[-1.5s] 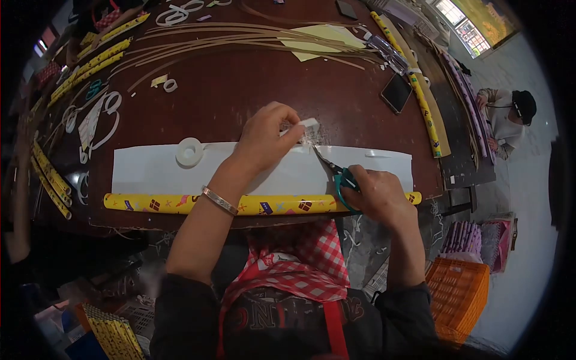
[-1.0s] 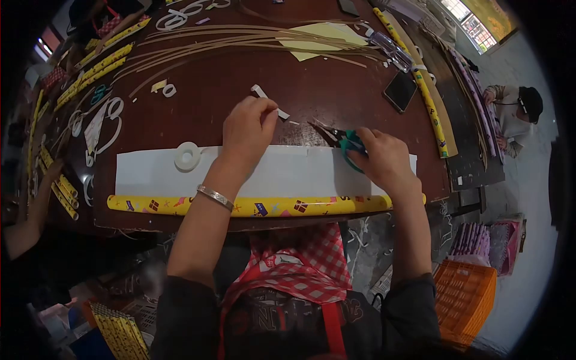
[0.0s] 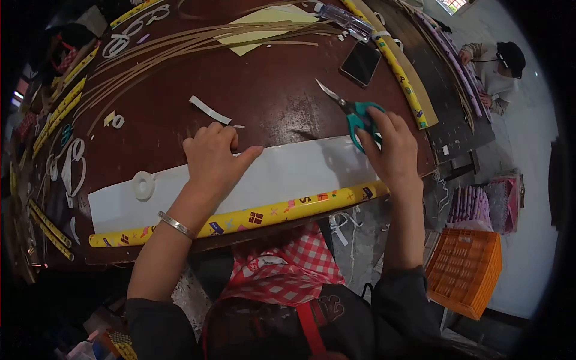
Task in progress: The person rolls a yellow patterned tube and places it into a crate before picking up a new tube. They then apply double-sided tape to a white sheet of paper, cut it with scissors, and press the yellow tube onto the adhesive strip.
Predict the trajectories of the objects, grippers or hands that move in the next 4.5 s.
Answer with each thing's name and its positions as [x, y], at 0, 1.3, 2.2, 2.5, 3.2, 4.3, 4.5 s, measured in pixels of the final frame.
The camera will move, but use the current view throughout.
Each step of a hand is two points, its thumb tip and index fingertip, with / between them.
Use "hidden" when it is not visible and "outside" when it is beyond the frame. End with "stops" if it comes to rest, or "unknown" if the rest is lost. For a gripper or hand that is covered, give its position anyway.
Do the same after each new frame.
teal-handled scissors: [353, 112] [389, 147] [400, 129] stops
left hand: [256, 152]/[233, 152] [329, 144]/[331, 142] [329, 143]/[333, 139] [327, 141]/[330, 137] [321, 137]/[326, 132] [326, 145]/[324, 139] [323, 144]/[325, 142]
right hand: [359, 135]/[367, 111] [385, 162]/[398, 149] [378, 167]/[381, 141] [360, 178]/[363, 149] [352, 179]/[353, 152] unknown

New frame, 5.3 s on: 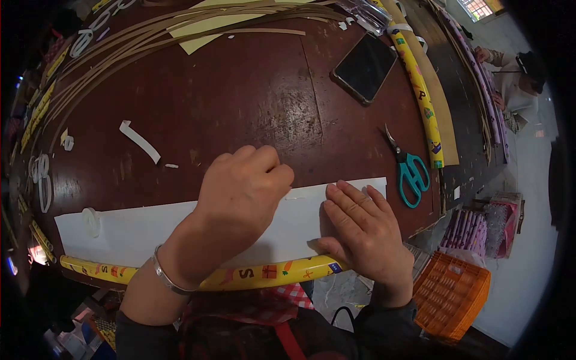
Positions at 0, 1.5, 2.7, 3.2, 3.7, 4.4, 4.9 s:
yellow patterned tube with white-backed wrapping sheet: [219, 277] [219, 277] [219, 277] [219, 277] [219, 277] [219, 277] [144, 259]
left hand: [275, 186]/[274, 188] [255, 139]/[260, 134] [71, 181]/[61, 175] [43, 184]/[45, 183] [89, 257]/[88, 250] [110, 283]/[98, 276] [112, 281]/[99, 269]
right hand: [319, 242]/[329, 205] [325, 237]/[331, 202] [326, 219]/[331, 198] [328, 217]/[332, 198] [326, 217]/[331, 200] [330, 214]/[333, 194] [118, 263]/[104, 244]

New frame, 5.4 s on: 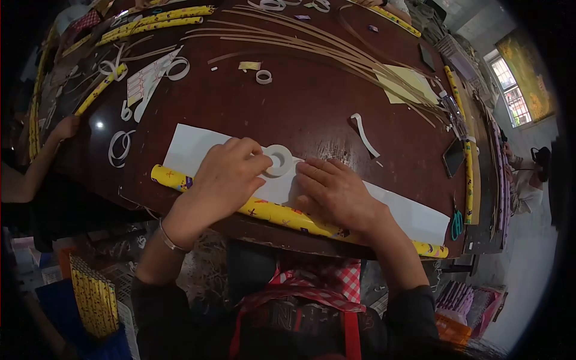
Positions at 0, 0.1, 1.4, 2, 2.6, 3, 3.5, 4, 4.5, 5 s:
white double-sided tape roll: [277, 160] [278, 160] [166, 131] [152, 121] [154, 122] [156, 122] [156, 120] [153, 131] stops
left hand: [263, 184]/[269, 167] [264, 175]/[272, 161] [183, 139]/[165, 137] [166, 125]/[149, 121] [167, 127]/[151, 122] [167, 127]/[151, 121] [166, 129]/[152, 123] [220, 150]/[209, 114] [269, 209]/[253, 154] [268, 199]/[252, 141]

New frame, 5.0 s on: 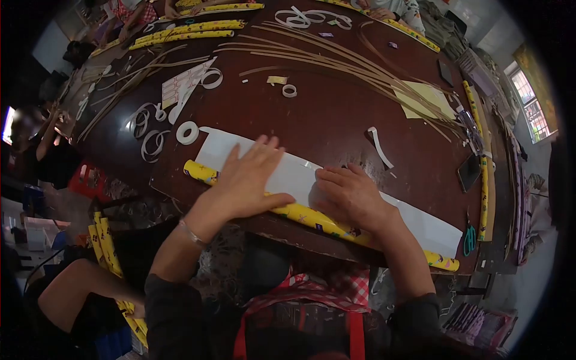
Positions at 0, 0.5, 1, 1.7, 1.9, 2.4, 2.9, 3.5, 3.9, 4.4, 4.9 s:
teal-handled scissors: [469, 235] [469, 235] [469, 235] [469, 235] [469, 234] [495, 197] [232, 83] [227, 114] [227, 117] [223, 121] [208, 99]
white double-sided tape roll: [187, 133] [187, 133] [187, 133] [187, 133] [187, 133] [187, 133] [187, 133] [189, 133] [188, 133] [185, 133] [176, 138]
left hand: [287, 199]/[277, 147] [287, 209]/[281, 163] [246, 168]/[229, 140] [248, 161]/[232, 142] [248, 158]/[233, 160] [245, 151]/[235, 157] [247, 149]/[237, 151] [197, 140]/[185, 119] [191, 142]/[189, 125] [196, 134]/[183, 125] [187, 138]/[169, 129]
right hand: [327, 201]/[323, 187] [324, 201]/[325, 191] [375, 186]/[382, 176] [470, 234]/[472, 222] [469, 236]/[469, 224] [491, 202]/[502, 187] [260, 92]/[255, 65] [252, 125]/[243, 98] [251, 126]/[242, 99] [246, 130]/[236, 103] [245, 96]/[223, 80]

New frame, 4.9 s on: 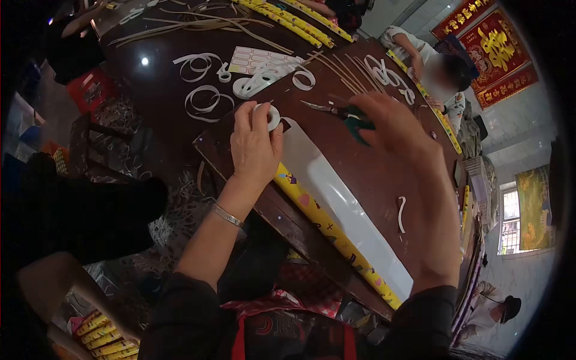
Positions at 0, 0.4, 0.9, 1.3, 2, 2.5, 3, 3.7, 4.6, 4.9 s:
teal-handled scissors: [349, 117] [332, 105] [318, 107] [310, 110] [309, 113] [311, 113] [314, 114] [312, 103] [374, 190] [380, 189]
left hand: [277, 125]/[265, 104] [272, 132]/[264, 110] [273, 137]/[263, 108] [273, 135]/[263, 109] [270, 133]/[261, 108] [273, 136]/[262, 109] [272, 134]/[262, 109] [272, 135]/[263, 110] [271, 130]/[268, 112] [265, 125]/[261, 108]
right hand: [360, 129]/[355, 105] [354, 112]/[333, 94] [343, 107]/[326, 95] [336, 110]/[323, 98] [335, 115]/[317, 99] [337, 117]/[323, 103] [338, 118]/[322, 104] [323, 104]/[314, 97] [373, 195]/[380, 184] [391, 266]/[402, 260]

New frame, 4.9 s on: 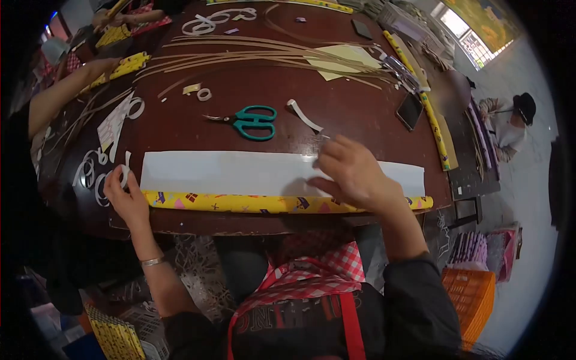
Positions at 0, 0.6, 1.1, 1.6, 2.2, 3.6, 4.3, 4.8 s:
white double-sided tape roll: [121, 175] [280, 130] [353, 167] [347, 172] [329, 160] [309, 158] stops
yellow patterned tube with white-backed wrapping sheet: [288, 204] [323, 206] [337, 209] stops
left hand: [128, 173]/[118, 165] [280, 142]/[282, 118] [354, 187]/[354, 171] [347, 194]/[350, 176] [344, 177]/[325, 166] [316, 165]/[305, 158] [315, 163]/[307, 156] [315, 162]/[311, 154]
right hand: [316, 182]/[321, 166] [362, 209]/[370, 202] [371, 202]/[380, 185] [369, 195]/[374, 187] [391, 175]/[394, 172] [384, 171]/[386, 168] stops

